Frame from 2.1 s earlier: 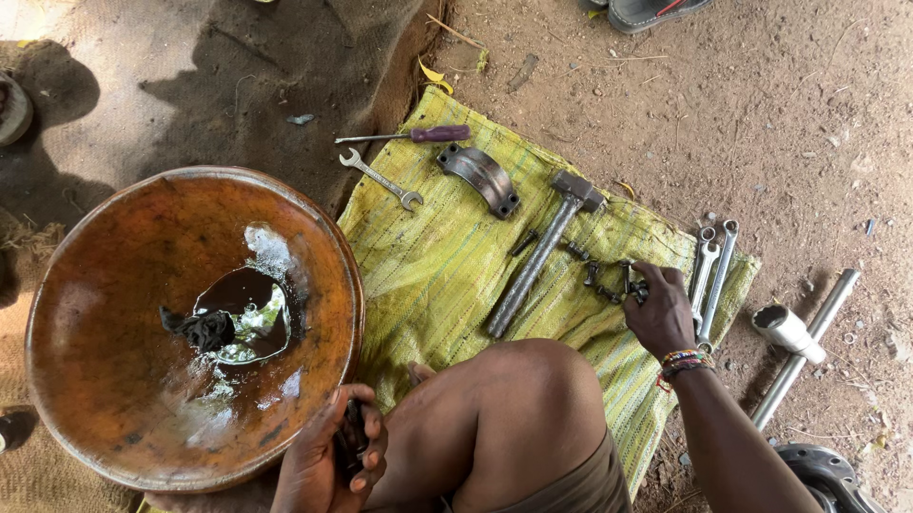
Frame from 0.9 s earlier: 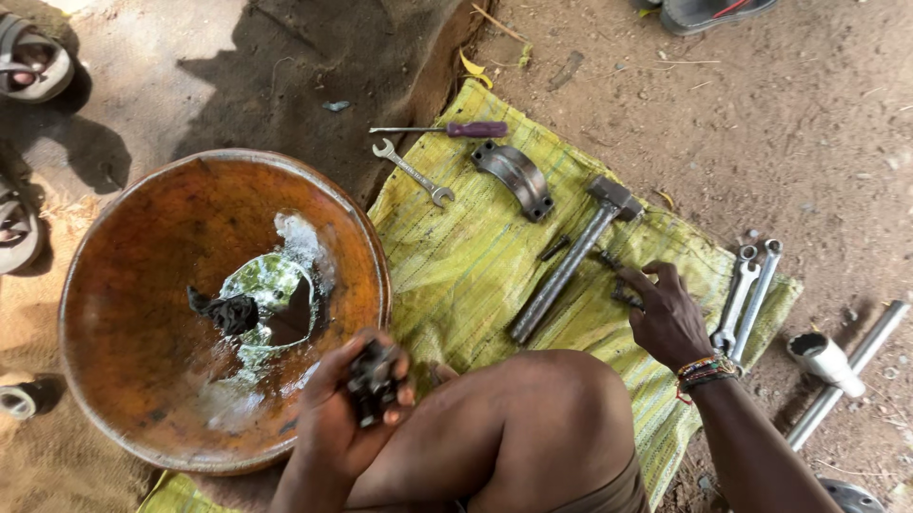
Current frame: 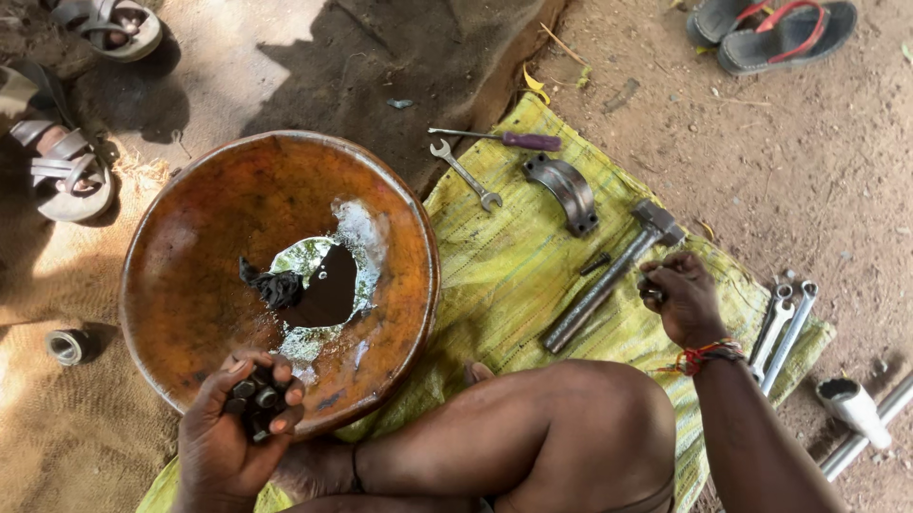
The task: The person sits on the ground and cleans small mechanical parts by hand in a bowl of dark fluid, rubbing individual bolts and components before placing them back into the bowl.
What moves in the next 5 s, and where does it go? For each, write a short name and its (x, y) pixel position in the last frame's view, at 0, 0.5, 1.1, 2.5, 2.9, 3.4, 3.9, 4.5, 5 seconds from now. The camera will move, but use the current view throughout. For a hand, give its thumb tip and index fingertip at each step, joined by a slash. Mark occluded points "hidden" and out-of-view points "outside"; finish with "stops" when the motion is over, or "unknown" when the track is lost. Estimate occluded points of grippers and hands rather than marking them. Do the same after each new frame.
bunch of dark bolts: (255, 400) (235, 393) (256, 390) (235, 377) (94, 369) stops
small black rag: (274, 286) (274, 286) (274, 286) (274, 286) (274, 286) (274, 286) (259, 295) (340, 271) (299, 305)
left hand: (238, 367)/(260, 364) (229, 364)/(246, 356) (229, 358)/(253, 355) (294, 319)/(299, 321) (205, 324)/(239, 311) (241, 393)/(242, 373) (293, 347)/(299, 336) (270, 326)/(265, 331) (240, 320)/(241, 318)
right hand: (655, 270)/(666, 260) (598, 268)/(592, 271) (566, 273)/(572, 266) (339, 314)/(335, 302) (385, 284)/(375, 275) (284, 295)/(269, 293) (287, 309)/(264, 303) (346, 309)/(337, 296) (305, 342)/(288, 305)

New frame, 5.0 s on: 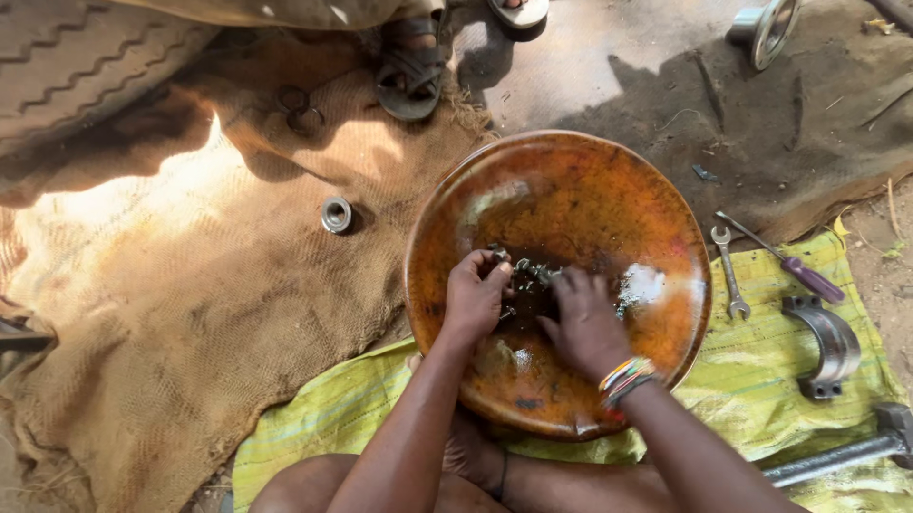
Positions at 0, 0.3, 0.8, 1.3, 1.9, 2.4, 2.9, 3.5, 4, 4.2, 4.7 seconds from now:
small black rag: (559, 282) (598, 296) (593, 287) (572, 285) (592, 296) (600, 295) (593, 295) (559, 299) (591, 289) stops
steel bolt: hidden hidden hidden hidden (569, 293) (571, 290) (570, 286) (546, 268) (568, 283) stops
left hand: (509, 265)/(508, 264) (521, 294)/(501, 276) (522, 328)/(535, 309) (540, 302)/(547, 301) (564, 300)/(567, 296) (559, 282)/(548, 310) (568, 290)/(561, 284) (530, 273)/(531, 266) (558, 291)/(556, 294) (551, 281)/(551, 315) (559, 288)/(559, 297)
right hand: (548, 316)/(553, 278) (584, 305)/(588, 287) (597, 297)/(596, 267) (575, 312)/(578, 279) (586, 306)/(576, 296) (587, 302)/(588, 294) (590, 291)/(590, 284) (579, 318)/(558, 289) (583, 301)/(576, 292) (583, 302)/(581, 295) (578, 294)/(575, 291)

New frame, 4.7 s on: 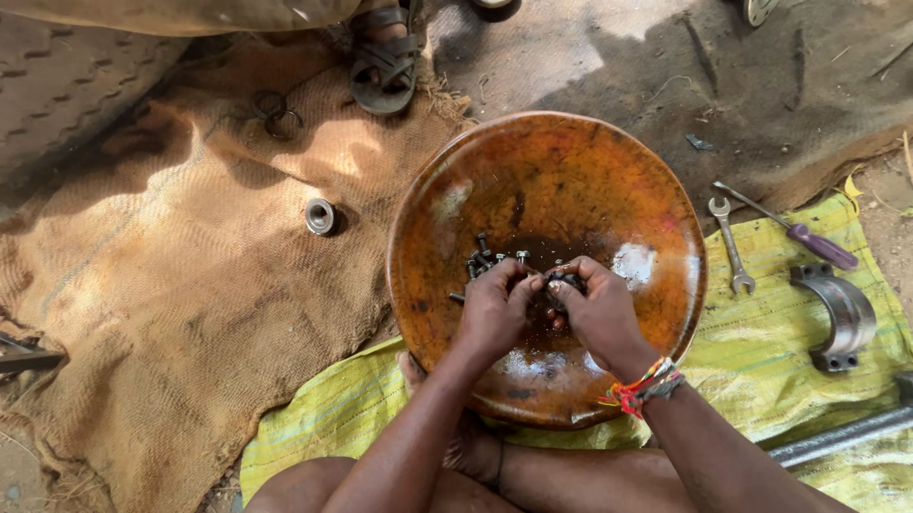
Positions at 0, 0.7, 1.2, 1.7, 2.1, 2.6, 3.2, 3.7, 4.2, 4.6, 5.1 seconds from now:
small black rag: (564, 286) (561, 295) (543, 284) (564, 281) (570, 291) (552, 285) (564, 279) (556, 283) (553, 276) (567, 269) (553, 295)
steel bolt: (544, 279) (541, 289) (527, 266) (539, 274) (547, 282) (515, 268) (538, 283) (533, 284) (522, 269) (535, 275) (529, 289)
left hand: (533, 282)/(535, 291) (539, 297)/(538, 291) (515, 272)/(511, 257) (537, 281)/(533, 267) (527, 267)/(524, 293) (498, 275)/(501, 273) (529, 294)/(534, 282) (515, 274)/(518, 298) (502, 272)/(508, 287) (519, 283)/(519, 270) (521, 274)/(507, 310)
right hand: (553, 286)/(551, 283) (559, 274)/(555, 282) (556, 301)/(547, 281) (569, 286)/(557, 266) (554, 295)/(547, 290) (556, 296)/(552, 280) (559, 293)/(548, 279) (545, 292)/(534, 292) (554, 293)/(546, 264) (565, 280)/(555, 266) (541, 306)/(533, 296)

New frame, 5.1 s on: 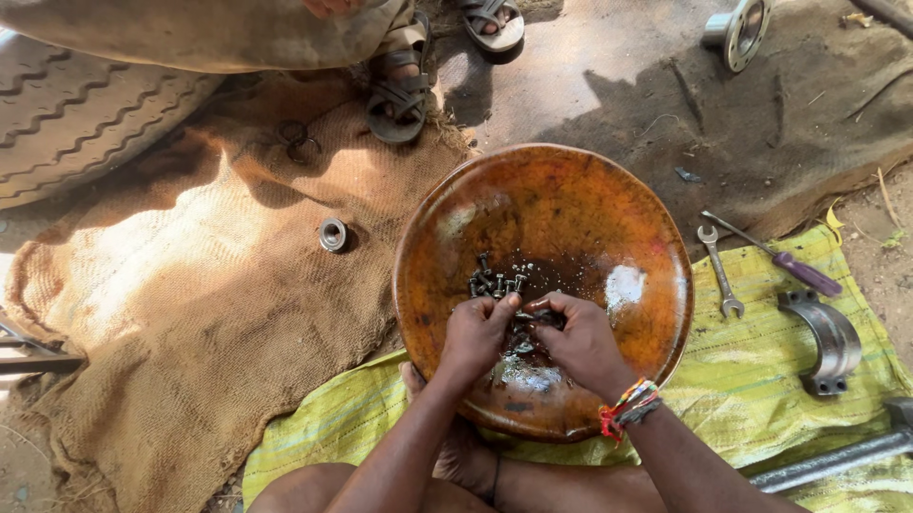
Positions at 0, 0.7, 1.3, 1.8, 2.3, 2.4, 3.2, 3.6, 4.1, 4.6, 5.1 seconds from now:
steel bolt: (524, 313) (538, 317) (530, 317) (509, 297) (528, 307) (532, 318) (525, 320) (516, 302) (527, 313) (505, 297) (491, 290)
left hand: (516, 298)/(503, 333) (524, 313)/(529, 321) (530, 321)/(528, 314) (488, 284)/(491, 275) (546, 329)/(528, 313) (545, 346)/(521, 318) (514, 312)/(524, 340) (511, 312)/(513, 305) (517, 319)/(522, 337) (506, 305)/(500, 306) (494, 306)/(489, 290)
right hand: (535, 330)/(528, 319) (550, 323)/(540, 313) (552, 310)/(543, 300) (541, 339)/(541, 311) (551, 324)/(540, 305) (546, 335)/(536, 325) (543, 299)/(545, 306) (558, 323)/(550, 303) (539, 318)/(532, 308) (534, 347)/(528, 312) (534, 332)/(536, 313)

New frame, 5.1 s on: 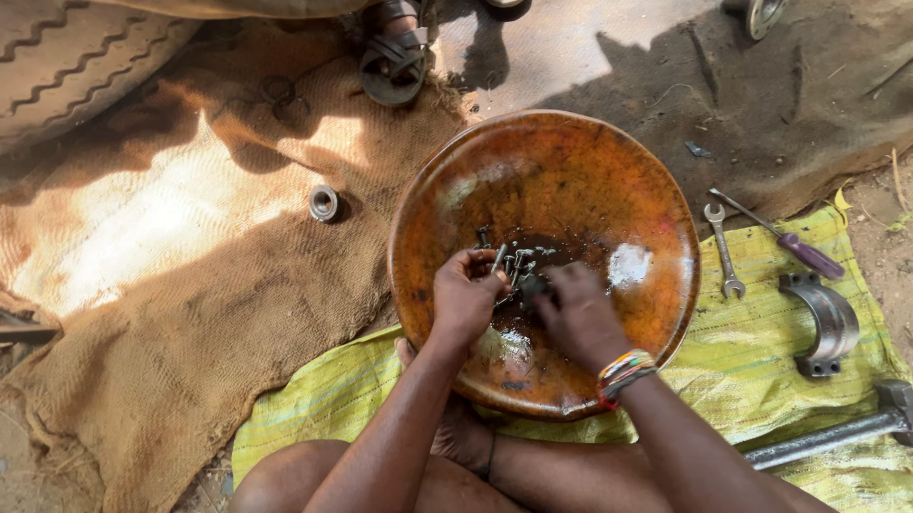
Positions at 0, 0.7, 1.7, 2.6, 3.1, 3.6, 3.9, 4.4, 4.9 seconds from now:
small black rag: (535, 289) (554, 279) (561, 271) (554, 277) (569, 287) (560, 281) (567, 294) (572, 289) (563, 298)
steel bolt: (498, 259) (527, 284) (538, 281) (536, 275) (538, 284) (532, 280) (540, 286) (485, 243) (295, 270)
left hand: (501, 276)/(497, 259) (519, 299)/(523, 284) (525, 275)/(530, 303) (519, 273)/(509, 302) (525, 275)/(522, 309) (532, 286)/(532, 275) (536, 271)/(523, 312) (472, 253)/(472, 246) (282, 274)/(277, 268)
right hand: (541, 304)/(543, 285) (565, 286)/(556, 266) (553, 276)/(544, 270) (546, 291)/(541, 276) (557, 298)/(549, 290) (555, 291)/(551, 273) (562, 295)/(558, 287) (564, 307)/(565, 281) (557, 308)/(558, 288)

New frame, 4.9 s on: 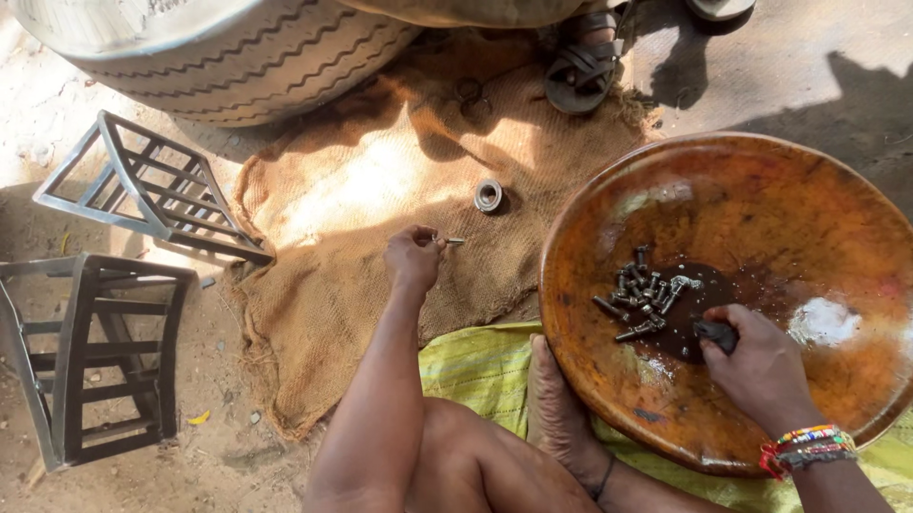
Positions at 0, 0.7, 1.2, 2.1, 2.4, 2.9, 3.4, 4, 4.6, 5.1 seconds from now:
small black rag: (715, 333) (714, 325) (687, 338) (685, 315) (703, 322) (696, 316) (681, 309) (704, 310) (703, 322) (705, 320)
steel bolt: (451, 241) (486, 207) (445, 234) stops
steel bolt: hidden hidden hidden (662, 307) (675, 302) (672, 303) (677, 286) (677, 307) (667, 314) (672, 313)
left hand: (441, 241)/(437, 236) (497, 214)/(487, 199) (663, 295)/(655, 293) (666, 318)/(670, 300) (668, 310)/(676, 299) (661, 294)/(652, 315) (652, 287)/(657, 281) (662, 313)/(668, 315) (653, 291)/(652, 329) (660, 301)/(662, 319)
right hand: (705, 342)/(711, 322) (711, 339)/(721, 313) (693, 355)/(700, 327) (701, 325)/(692, 307) (711, 318)/(701, 307) (704, 316)/(692, 306) (699, 335)/(684, 294) (700, 318)/(690, 304) (692, 322)/(683, 308) (693, 318)/(687, 304)

